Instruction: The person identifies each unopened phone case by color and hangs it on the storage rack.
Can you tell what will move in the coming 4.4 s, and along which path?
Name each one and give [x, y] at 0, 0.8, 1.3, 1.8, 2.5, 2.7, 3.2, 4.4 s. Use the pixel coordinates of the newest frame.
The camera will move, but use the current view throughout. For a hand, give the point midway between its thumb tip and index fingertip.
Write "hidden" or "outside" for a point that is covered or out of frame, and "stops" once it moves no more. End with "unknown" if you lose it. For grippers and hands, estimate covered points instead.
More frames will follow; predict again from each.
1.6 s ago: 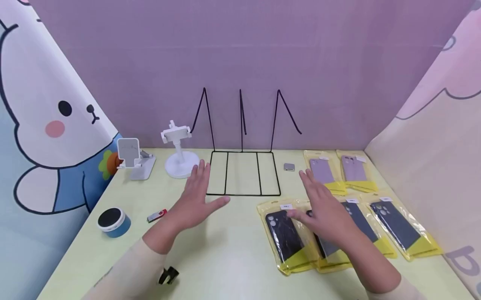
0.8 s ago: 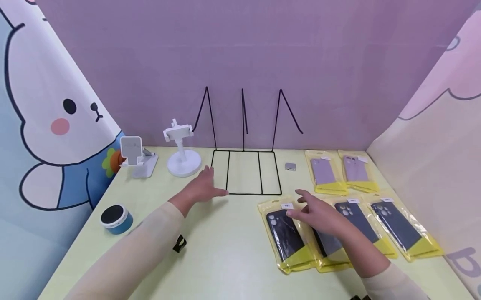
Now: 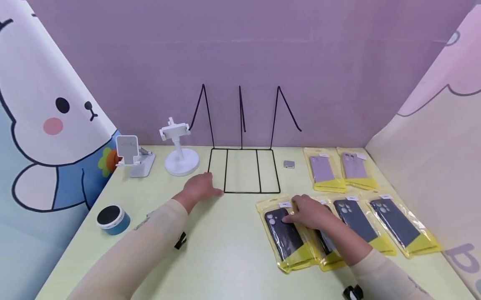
black phone case in yellow pouch: [285, 234] [295, 238] [295, 238] [295, 228] [298, 213] [298, 210] [295, 186] hidden
right hand: [286, 213] [288, 216] [288, 215] [294, 208] [299, 181] [303, 180] [315, 161] unknown

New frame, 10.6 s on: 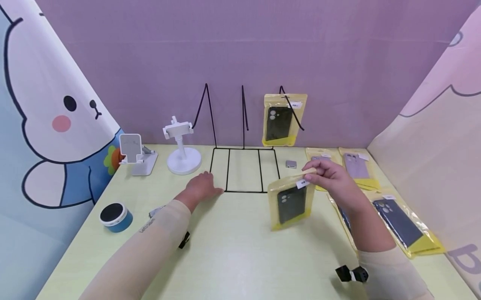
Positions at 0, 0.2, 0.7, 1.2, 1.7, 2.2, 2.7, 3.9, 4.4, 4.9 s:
black phone case in yellow pouch: [292, 203] [291, 190] [295, 171] [295, 156] [288, 150] [284, 141] [284, 137] [291, 137] stops
navy phone case in yellow pouch: [345, 223] [345, 223] [345, 223] [345, 223] [345, 223] [345, 223] [345, 223] [345, 223] [345, 223] [363, 225]
right hand: [305, 175] [309, 168] [320, 145] [318, 128] [310, 122] [303, 112] [305, 109] [357, 132] [357, 172] [349, 195]

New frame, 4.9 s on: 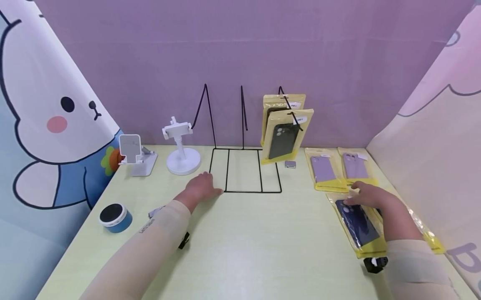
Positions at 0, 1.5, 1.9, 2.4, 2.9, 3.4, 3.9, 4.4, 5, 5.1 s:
navy phone case in yellow pouch: [358, 223] [323, 224] [300, 212] [274, 186] [256, 175] [247, 160] [245, 155] [246, 155] [243, 139] hidden
right hand: [348, 194] [322, 186] [306, 181] [285, 165] [267, 147] [258, 133] [254, 127] [255, 125] [251, 113] unknown

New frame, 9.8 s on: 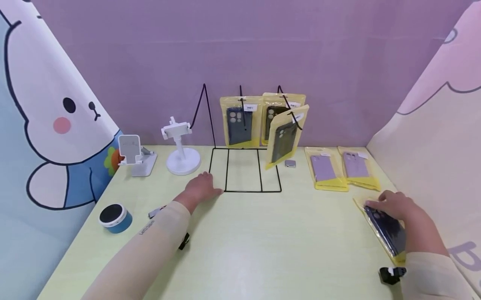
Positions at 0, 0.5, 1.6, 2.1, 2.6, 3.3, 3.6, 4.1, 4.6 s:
navy phone case in yellow pouch: [389, 230] [380, 236] [307, 224] [274, 192] [255, 174] [245, 154] [244, 151] [244, 141] [240, 137]
right hand: [375, 203] [364, 207] [306, 186] [286, 168] [268, 149] [256, 127] [254, 123] [253, 114] [253, 113]

